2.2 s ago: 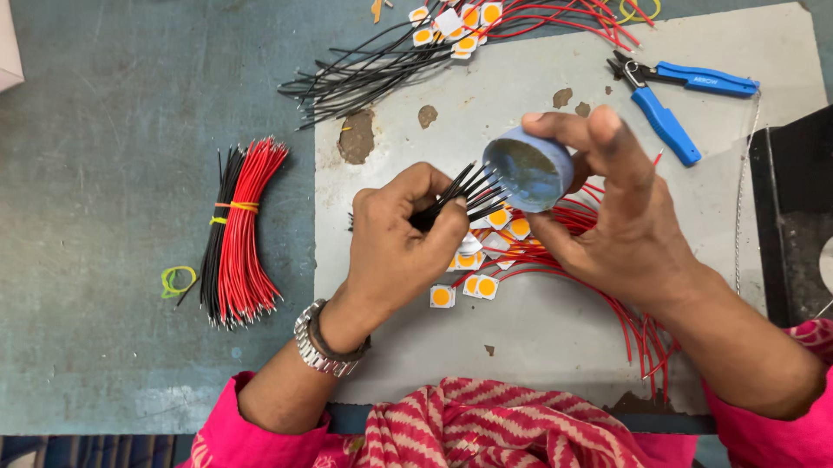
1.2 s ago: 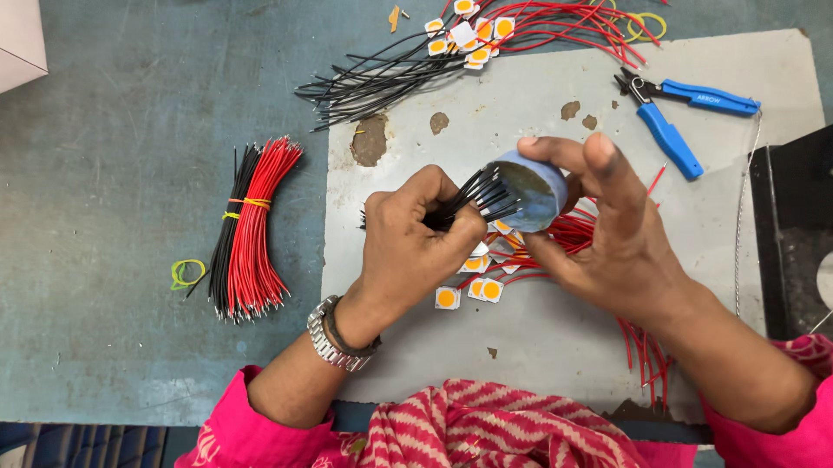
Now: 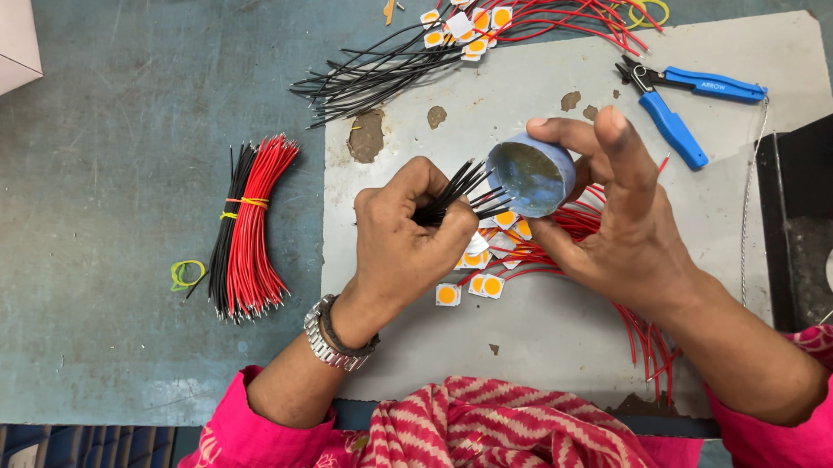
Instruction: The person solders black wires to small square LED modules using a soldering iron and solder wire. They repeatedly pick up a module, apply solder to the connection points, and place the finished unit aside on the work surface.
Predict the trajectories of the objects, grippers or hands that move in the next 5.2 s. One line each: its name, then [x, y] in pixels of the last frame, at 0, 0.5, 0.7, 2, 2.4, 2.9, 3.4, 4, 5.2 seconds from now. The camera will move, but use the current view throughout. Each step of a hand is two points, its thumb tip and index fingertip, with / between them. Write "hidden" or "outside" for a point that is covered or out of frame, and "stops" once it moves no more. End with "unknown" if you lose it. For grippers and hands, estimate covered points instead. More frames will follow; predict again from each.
bunch of loose black wires: [436, 208] [441, 209] [440, 210] [437, 212] [439, 212] [436, 202] [436, 201] [439, 205] [431, 189]
small blue flux cup: [531, 174] [517, 191] [517, 190] [526, 181] [520, 186] [543, 160] [530, 173] [520, 188] [544, 161]
left hand: [456, 200]/[442, 208] [465, 197]/[443, 209] [465, 199]/[445, 208] [478, 203]/[464, 191] [478, 205]/[464, 194] [479, 184]/[458, 181] [474, 186]/[459, 183] [475, 196]/[451, 197] [476, 183]/[460, 177]
right hand: [531, 218]/[605, 109] [518, 237]/[581, 143] [514, 235]/[584, 142] [525, 222]/[603, 112] [522, 230]/[598, 124] [535, 203]/[646, 67] [539, 206]/[625, 91] [529, 221]/[612, 107] [542, 198]/[655, 66]

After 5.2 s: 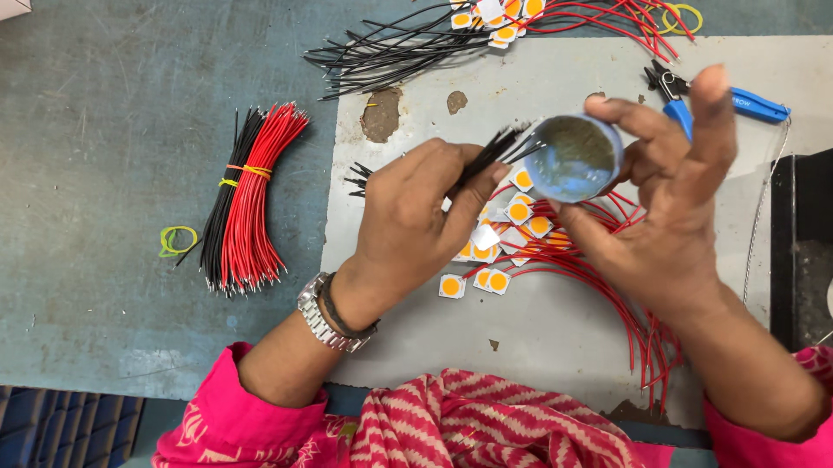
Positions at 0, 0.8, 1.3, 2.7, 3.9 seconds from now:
small blue flux cup: [573, 157] [555, 171] [547, 180] [558, 167] [559, 167]
left hand: [497, 173]/[481, 166] [497, 180]/[477, 181] [493, 179]/[468, 190] [505, 179]/[469, 185] [482, 191]/[450, 194]
right hand: [559, 196]/[717, 65] [552, 208]/[676, 94] [536, 220]/[655, 102] [546, 209]/[685, 69] [542, 208]/[679, 86]

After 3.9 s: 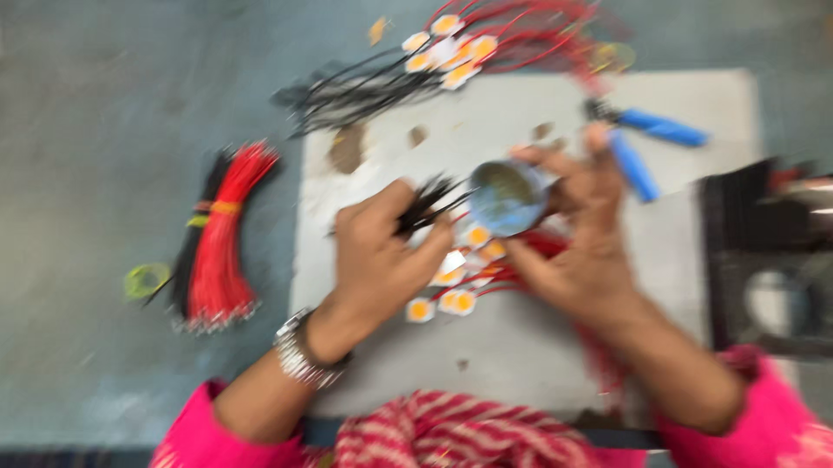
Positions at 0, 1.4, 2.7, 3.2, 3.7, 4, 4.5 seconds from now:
bunch of loose black wires: [404, 217] [367, 187] [358, 273] [330, 339] [332, 347] [331, 351] [347, 358]
small blue flux cup: [508, 196] [563, 169] stops
yellow and blue soldering iron: hidden outside hidden [600, 294] [472, 262] [481, 280] [484, 268]
square LED module with red lead: [419, 311] [419, 311] [419, 311] [419, 311] [419, 311] [437, 317] [446, 323]
left hand: [442, 220]/[412, 224] [423, 183]/[414, 175] [405, 285]/[399, 268] [382, 345]/[373, 325] [382, 350]/[371, 338] [380, 357]/[373, 336] [398, 372]/[392, 356]
right hand: [499, 232]/[596, 127] [585, 172]/[657, 51] outside [564, 336]/[569, 309] [437, 326]/[445, 295] [447, 329]/[461, 309] [452, 319]/[461, 286]

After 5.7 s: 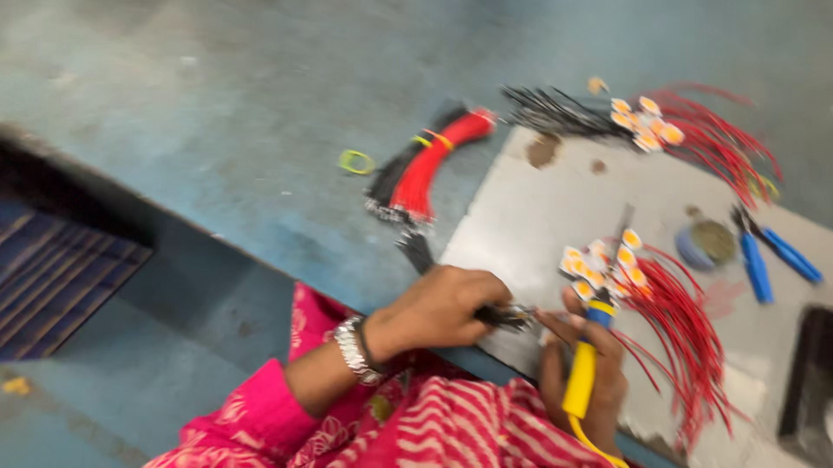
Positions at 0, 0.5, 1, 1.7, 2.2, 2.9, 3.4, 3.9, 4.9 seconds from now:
bunch of loose black wires: [458, 299] [449, 309] [441, 319] [437, 312] [433, 314] [438, 318] [437, 318] [440, 310] [450, 319]
yellow and blue soldering iron: [599, 316] [569, 339] [640, 368] outside outside outside outside outside [661, 390]
left hand: [489, 321]/[501, 304] [483, 339]/[488, 322] [473, 354]/[486, 325] [473, 361]/[484, 326] [459, 341]/[462, 322] [471, 336]/[467, 323] [465, 335]/[463, 322] [475, 352]/[488, 326] [487, 347]/[499, 320]
right hand: [552, 341]/[577, 331] [530, 359]/[549, 345] [609, 392]/[629, 364] outside outside outside outside outside [661, 385]/[667, 377]

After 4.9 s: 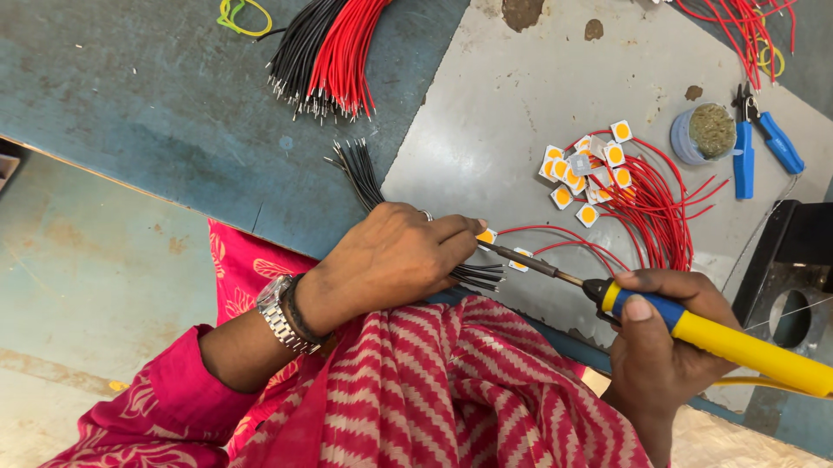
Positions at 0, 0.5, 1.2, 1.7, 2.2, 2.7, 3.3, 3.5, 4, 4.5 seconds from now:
bunch of loose black wires: [404, 241] [412, 242] [407, 240] [390, 208] [393, 197] [441, 241] [431, 257] [429, 258] [427, 261] [437, 264]
yellow and blue soldering iron: [635, 306] [633, 305] [661, 307] [725, 331] [741, 346] [721, 344] [592, 293] [634, 314] [733, 384] [657, 337]
square LED module with red lead: [485, 238] [485, 238] [485, 238] [473, 184] [486, 187] [500, 221] stops
left hand: [447, 270]/[462, 239] [446, 262]/[473, 234] [446, 269]/[466, 239] [446, 229]/[458, 206] [459, 217]/[474, 190] [494, 267]/[503, 239] [484, 293]/[491, 267] [481, 292]/[488, 271] [474, 303]/[475, 280] [478, 299]/[485, 272]
right hand: [636, 302]/[641, 291] [636, 292]/[633, 291] [670, 297]/[662, 293] [758, 339]/[751, 320] [777, 363]/[755, 338] [743, 371]/[735, 333] [566, 313]/[585, 277] [613, 348]/[633, 302] [770, 407]/[744, 376] [666, 331]/[671, 325]

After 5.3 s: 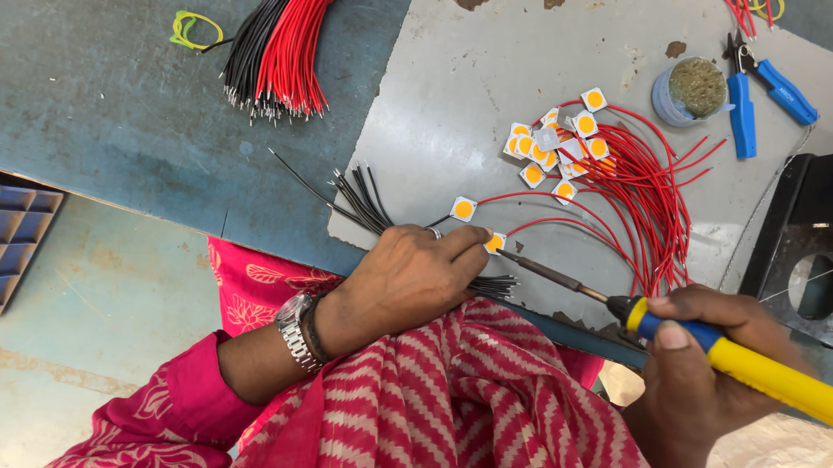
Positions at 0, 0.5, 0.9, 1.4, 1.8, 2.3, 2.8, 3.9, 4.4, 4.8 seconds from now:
bunch of loose black wires: [419, 257] [417, 258] [362, 198] [336, 168] [375, 169] [425, 158] [415, 109] [371, 215] [374, 231] [376, 251]
yellow and blue soldering iron: [664, 325] [718, 331] outside [718, 204] [659, 155] [768, 104] [814, 130] [542, 203] [546, 207] [529, 208]
square LED module with red lead: [463, 208] [463, 208] [448, 151] [427, 113] [423, 34] stops
square LED module with red lead: [495, 242] [496, 245] [474, 198] [439, 114] stops
square LED module with red lead: hidden hidden hidden hidden hidden hidden hidden [509, 236] [503, 234] [478, 233]
bunch of LED modules with red wires: [575, 149] [575, 149] [575, 149] [575, 149] [575, 149] [575, 149] [575, 149] [590, 205] stops
left hand: [462, 273]/[468, 258] [465, 290]/[466, 262] [434, 200]/[430, 179] [403, 162]/[405, 132] [455, 173]/[443, 156] [480, 169]/[474, 162] [489, 107]/[475, 96] [428, 240]/[434, 219] [432, 259]/[435, 240] [428, 275]/[437, 254]
right hand: [664, 322]/[678, 317] [732, 327]/[751, 309] [809, 345]/outside [653, 223]/[712, 198] [584, 202]/[629, 153] [638, 146]/[717, 111] [675, 160]/[768, 130] [500, 252]/[516, 224] [500, 261]/[517, 220] [485, 250]/[499, 220]

